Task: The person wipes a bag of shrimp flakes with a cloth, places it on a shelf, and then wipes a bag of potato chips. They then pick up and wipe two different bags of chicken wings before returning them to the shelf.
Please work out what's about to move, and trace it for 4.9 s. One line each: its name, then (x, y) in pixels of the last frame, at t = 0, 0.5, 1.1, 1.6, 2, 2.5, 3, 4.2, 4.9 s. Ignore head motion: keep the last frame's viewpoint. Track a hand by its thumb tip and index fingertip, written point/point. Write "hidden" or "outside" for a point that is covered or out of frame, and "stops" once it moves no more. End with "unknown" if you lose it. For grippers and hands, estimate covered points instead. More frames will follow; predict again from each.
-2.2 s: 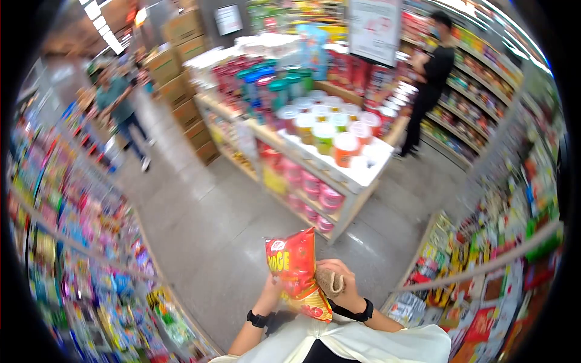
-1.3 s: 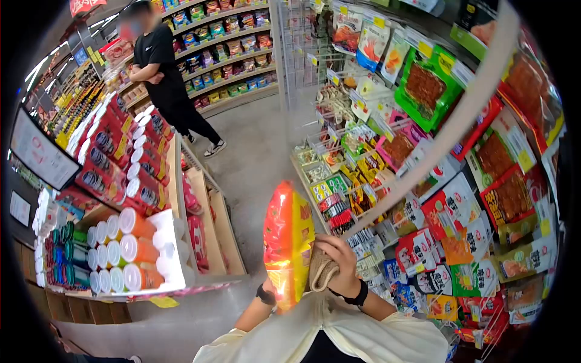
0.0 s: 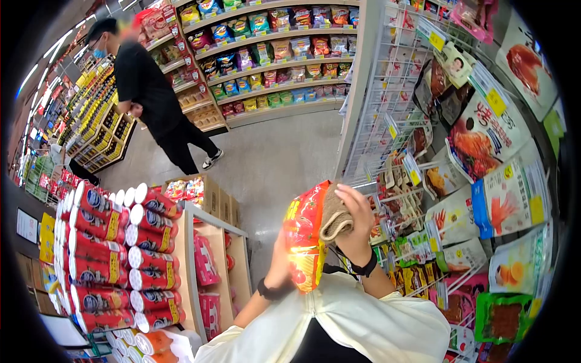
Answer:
red and yellow shrimp flakes bag: (306, 235) (300, 167) (258, 99) (274, 78) (305, 57) (334, 56) (345, 43) (387, 35) (412, 47)
brown cloth: (336, 218) (318, 184) (286, 102) (285, 86) (311, 64) (333, 60) (341, 45) (388, 38) (410, 50)
left hand: (296, 231)/(303, 221) (288, 165)/(285, 158) (254, 97)/(249, 92) (271, 83)/(266, 77) (298, 59)/(299, 53) (327, 56)/(332, 54) (336, 41)/(340, 40) (382, 32)/(384, 32) (407, 42)/(410, 43)
right hand: (329, 214)/(343, 190) (318, 185)/(319, 166) (282, 105)/(284, 96) (282, 88)/(284, 81) (308, 65)/(314, 59) (331, 60)/(338, 57) (341, 46)/(345, 44) (387, 38)/(390, 38) (409, 50)/(412, 50)

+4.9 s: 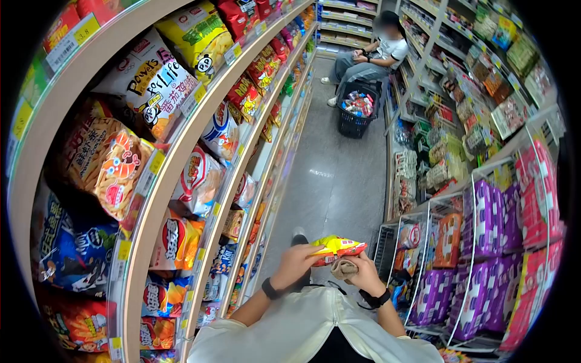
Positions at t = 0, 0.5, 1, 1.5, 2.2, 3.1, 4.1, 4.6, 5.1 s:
red and yellow shrimp flakes bag: (336, 250) (291, 157) (267, 144) hidden hidden hidden hidden hidden hidden
brown cloth: (344, 270) (303, 175) (284, 158) (272, 146) (308, 118) (287, 107) (286, 118) (279, 125) (297, 96)
left hand: (319, 255)/(322, 245) (279, 170)/(278, 159) (260, 154)/(255, 150) (248, 161)/(243, 163) (254, 148)/(242, 153) (267, 119)/(261, 124) (265, 125)/(260, 132) (262, 133)/(257, 137) (287, 95)/(276, 95)
right hand: (343, 271)/(342, 257) (308, 172)/(301, 162) (284, 148)/(272, 145) (271, 145)/(269, 147) (309, 117)/(305, 117) (278, 105)/(275, 107) (281, 117)/(269, 116) (282, 123)/(266, 121) (299, 93)/(293, 90)

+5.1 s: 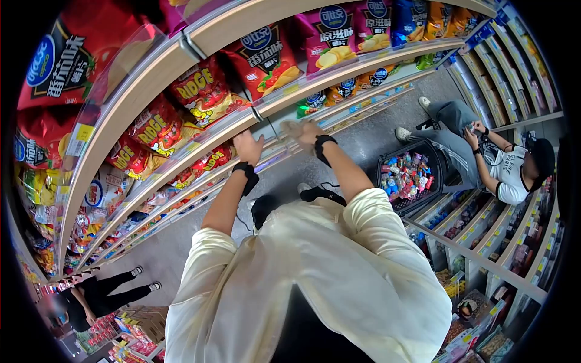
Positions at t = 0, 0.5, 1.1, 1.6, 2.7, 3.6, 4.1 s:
brown cloth: (292, 135) (316, 103) (307, 109) (315, 137) (206, 219) (137, 300) (139, 300)
green potato chips bag: (311, 103) (311, 103) (307, 100) (302, 123) (204, 250) (185, 303) (175, 324)
left hand: (261, 135)/(245, 124) (300, 113)/(289, 107) (300, 107)/(292, 107) (283, 134)/(283, 127) (166, 296)/(180, 253) (193, 320)/(184, 279) (194, 339)/(168, 311)
right hand: (295, 135)/(303, 119) (320, 109)/(331, 88) (310, 118)/(320, 96) (312, 140)/(314, 118) (213, 231)/(188, 226) (142, 302)/(137, 306) (123, 295)/(152, 302)

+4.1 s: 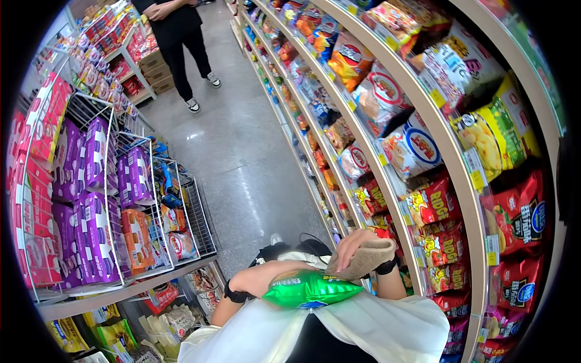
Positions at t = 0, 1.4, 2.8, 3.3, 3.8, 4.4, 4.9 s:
brown cloth: (363, 259) (179, 118) (143, 40) (140, 27) (137, 16) (106, 41) (91, 48)
green potato chips bag: (311, 289) (183, 147) (137, 81) (129, 52) (128, 35) (103, 58) (85, 62)
left hand: (285, 306)/(313, 265) (175, 170)/(183, 135) (136, 85)/(130, 92) (131, 54)/(126, 60) (126, 37)/(122, 41) (107, 54)/(104, 62) (91, 57)/(87, 63)
right hand: (385, 251)/(347, 264) (179, 116)/(166, 122) (136, 47)/(137, 41) (139, 31)/(136, 27) (133, 20)/(134, 18) (106, 43)/(102, 44) (92, 49)/(87, 50)

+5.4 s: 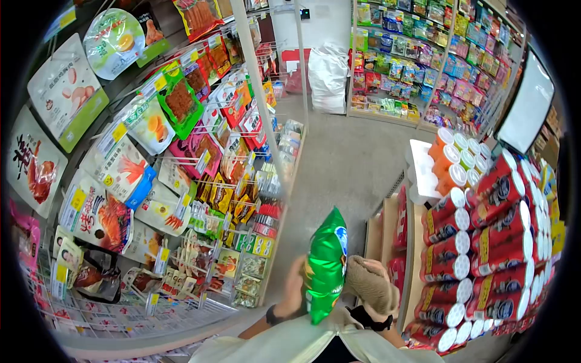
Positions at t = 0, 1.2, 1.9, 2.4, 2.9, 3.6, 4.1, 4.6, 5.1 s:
brown cloth: (372, 286) (322, 98) (363, 68) (391, 68) (413, 83) (456, 89) (477, 109) (493, 102) (494, 101)
green potato chips bag: (327, 264) (298, 115) (349, 72) (377, 65) (402, 71) (451, 83) (470, 96) (483, 94) (489, 93)
left hand: (303, 273)/(307, 251) (290, 117)/(293, 117) (351, 76)/(344, 73) (374, 65)/(376, 66) (395, 69)/(402, 71) (445, 80)/(450, 82) (465, 92)/(471, 96) (481, 93)/(483, 94) (484, 88)/(484, 89)
right hand: (352, 286)/(363, 261) (315, 101)/(312, 97) (361, 69)/(362, 64) (388, 68)/(392, 67) (410, 80)/(417, 84) (453, 87)/(458, 90) (474, 105)/(481, 112) (491, 100)/(495, 103) (492, 100)/(494, 101)

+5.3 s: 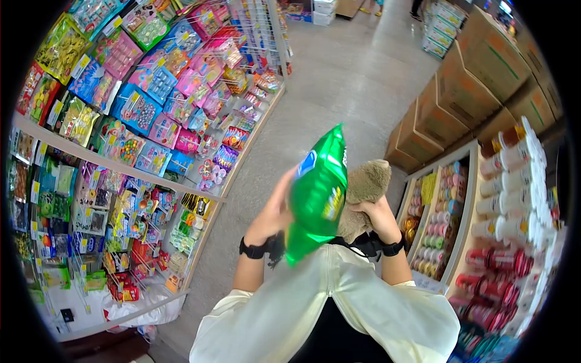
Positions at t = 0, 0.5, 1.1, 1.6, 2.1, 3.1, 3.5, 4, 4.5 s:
brown cloth: (364, 195) (381, 81) (387, 47) (378, 9) (379, 2) (425, 11) (450, 9) (452, 7) (486, 32)
green potato chips bag: (317, 194) (339, 94) (348, 46) (350, 7) outside (416, 1) (434, 3) (446, 4) (476, 24)
left hand: (304, 211)/(299, 173) (316, 84)/(330, 90) (337, 44)/(339, 44) (349, 6)/(343, 4) outside outside (432, 1)/(434, 3) (445, 3)/(445, 3) (475, 22)/(476, 22)
right hand: (352, 205)/(349, 185) (375, 85)/(371, 75) (386, 49)/(385, 41) (374, 9)/(375, 7) (378, 3)/(377, 0) (424, 11)/(426, 11) (447, 7)/(450, 9) (453, 8)/(454, 8) (483, 30)/(487, 33)

